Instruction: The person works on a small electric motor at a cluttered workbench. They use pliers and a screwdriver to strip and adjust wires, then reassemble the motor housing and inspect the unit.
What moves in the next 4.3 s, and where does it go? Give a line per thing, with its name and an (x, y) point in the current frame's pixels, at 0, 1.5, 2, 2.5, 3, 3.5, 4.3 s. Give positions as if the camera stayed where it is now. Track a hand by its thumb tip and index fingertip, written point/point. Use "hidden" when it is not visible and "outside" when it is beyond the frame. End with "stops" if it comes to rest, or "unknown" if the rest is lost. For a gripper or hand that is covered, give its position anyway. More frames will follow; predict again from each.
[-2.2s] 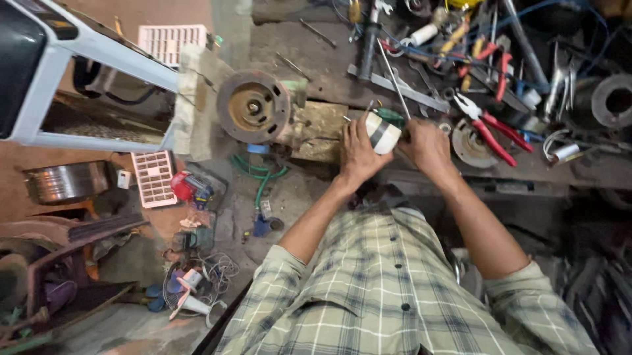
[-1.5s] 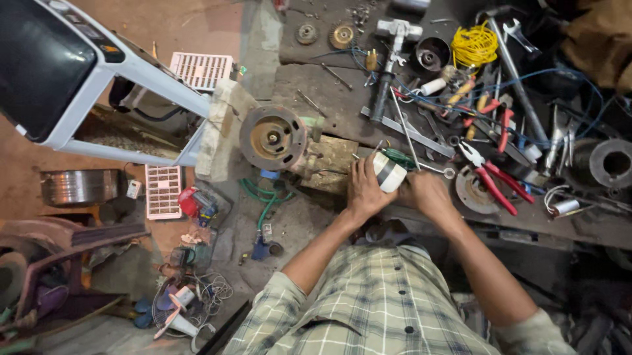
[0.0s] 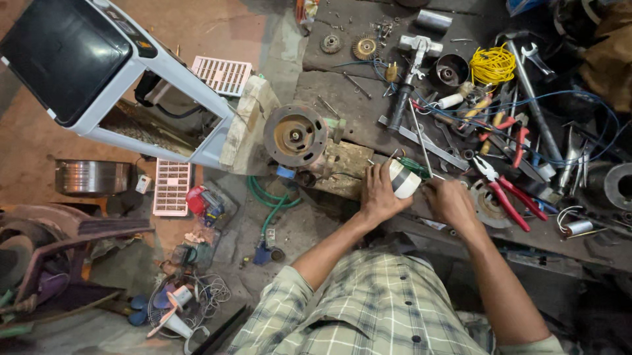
small white motor with black band: (403, 179) (401, 180) (397, 181) (394, 182) (395, 190) (387, 192) (399, 192)
left hand: (409, 194)/(389, 158) (407, 196)/(387, 161) (404, 195)/(387, 160) (403, 196)/(386, 161) (399, 209)/(390, 169) (396, 202)/(385, 165) (389, 160)/(390, 161)
right hand: (422, 190)/(427, 187) (421, 193)/(428, 189) (420, 196)/(426, 189) (417, 198)/(421, 194) (404, 169)/(403, 166) (392, 164)/(390, 166) (405, 167)/(406, 160)

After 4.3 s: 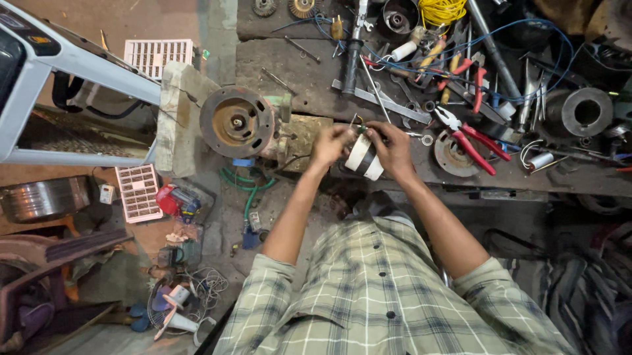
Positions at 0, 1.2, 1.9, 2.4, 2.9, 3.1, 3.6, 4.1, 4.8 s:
small white motor with black band: (366, 158) (365, 144) (375, 148) stops
long thin motor bolt: hidden (352, 127) (378, 139) (370, 116) (350, 99) (353, 100) (337, 94) (334, 119) (350, 108)
left hand: (352, 125)/(354, 126) (336, 117)/(334, 114) (380, 149)/(382, 138) (375, 121)/(370, 115) (361, 107)/(357, 94) (365, 102)/(360, 94) (342, 98)/(336, 99) (339, 121)/(332, 121) (353, 114)/(346, 109)
right hand: (368, 131)/(368, 123) (375, 134)/(374, 140) (388, 132)/(390, 127) (372, 107)/(379, 101) (352, 87)/(357, 81) (356, 83)/(345, 65) (350, 42)/(347, 31) (325, 19)/(325, 16) (363, 89)/(353, 81)

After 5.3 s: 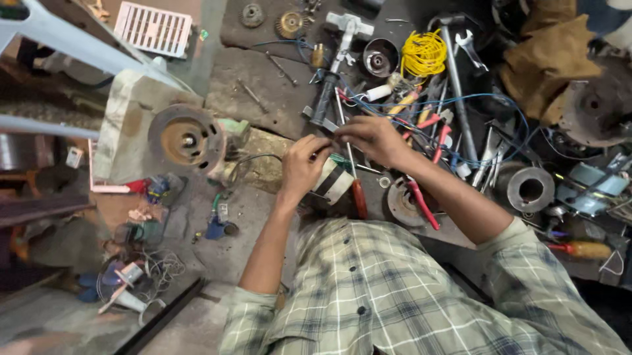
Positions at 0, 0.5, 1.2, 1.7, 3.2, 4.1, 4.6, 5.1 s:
small white motor with black band: (331, 181) (331, 181) (331, 181) (331, 181) (332, 180) (319, 190) (323, 186) (330, 182)
red-handled combination pliers: (422, 200) (422, 200) (422, 200) (422, 200) (422, 200) (422, 200) (422, 200) (417, 186)
long thin motor bolt: (332, 142) (326, 149) (327, 149) (331, 146) (288, 70) stops
left hand: (330, 149)/(329, 143) (327, 158)/(325, 153) (325, 155)/(326, 147) (326, 152)/(321, 145) (329, 185)/(301, 158) (323, 216)/(298, 182) (328, 206)/(310, 168) (327, 201)/(320, 160)
right hand: (345, 140)/(338, 132) (339, 153)/(334, 144) (347, 151)/(335, 143) (340, 149)/(343, 144) (303, 86)/(310, 80) (337, 206)/(334, 209) (342, 200)/(342, 194) (413, 191)/(425, 181)

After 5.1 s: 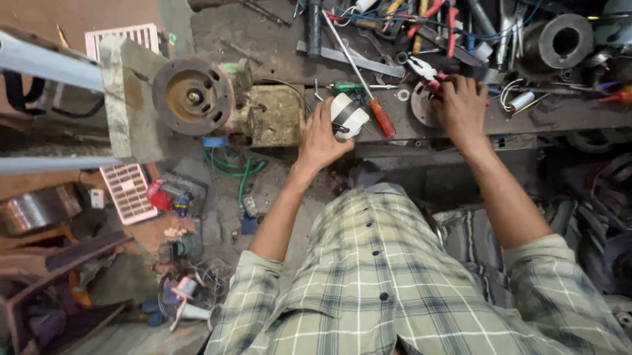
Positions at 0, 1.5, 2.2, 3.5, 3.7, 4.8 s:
red-handled combination pliers: (439, 80) (392, 157) (396, 157) (437, 83) stops
left hand: (350, 138)/(329, 97) (356, 138)/(332, 95) (356, 137)/(333, 96) (356, 145)/(326, 100) (354, 145)/(326, 101) (366, 140)/(331, 98)
right hand: (434, 101)/(444, 84) (403, 171)/(396, 171) (402, 171)/(395, 171) (391, 120)/(395, 114) (367, 127)/(367, 125) (374, 121)/(377, 113)

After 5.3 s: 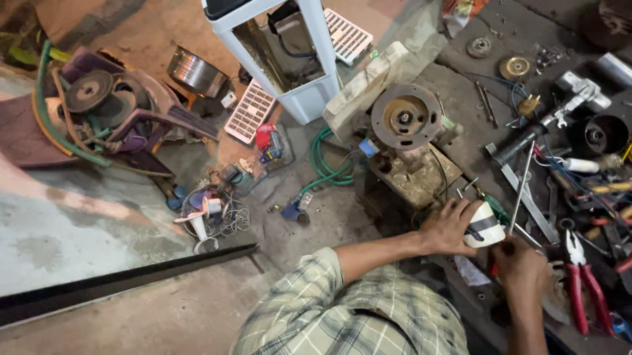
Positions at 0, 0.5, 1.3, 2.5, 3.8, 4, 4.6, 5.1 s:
right hand: (495, 247)/(503, 242) (494, 246)/(505, 239) (500, 245)/(509, 239) (504, 248)/(508, 239) (499, 250)/(507, 248) (504, 251)/(512, 251) (500, 254)/(505, 252) (508, 260)/(514, 258)

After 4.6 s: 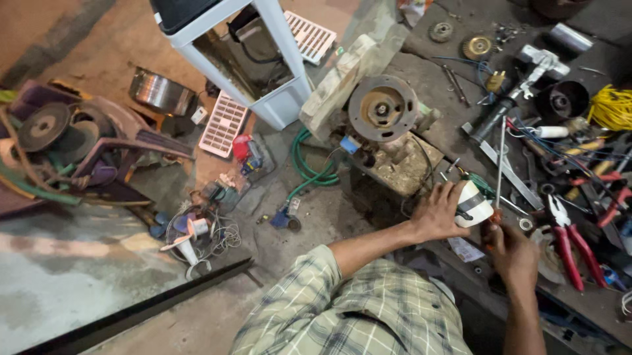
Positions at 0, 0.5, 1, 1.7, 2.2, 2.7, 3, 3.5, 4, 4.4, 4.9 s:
long thin motor bolt: hidden hidden hidden (437, 164) (462, 191) (463, 198) (466, 199) (455, 200) (458, 197) (458, 202) (463, 198)
left hand: (466, 234)/(463, 182) (464, 231)/(461, 179) (465, 217)/(449, 173) (436, 144)/(440, 147) (442, 166)/(449, 168) (442, 174)/(451, 177) (443, 181)/(450, 182) (435, 180)/(440, 184) (444, 184)/(445, 186) (445, 188)/(449, 190) (449, 186)/(457, 182)
right hand: (491, 228)/(495, 226) (499, 232)/(504, 230) (484, 221)/(488, 218) (460, 205)/(466, 200) (477, 211)/(486, 206) (477, 217)/(485, 214) (484, 219)/(492, 215) (471, 219)/(480, 216) (476, 219)/(484, 214) (474, 223)/(481, 222) (480, 219)/(483, 219)

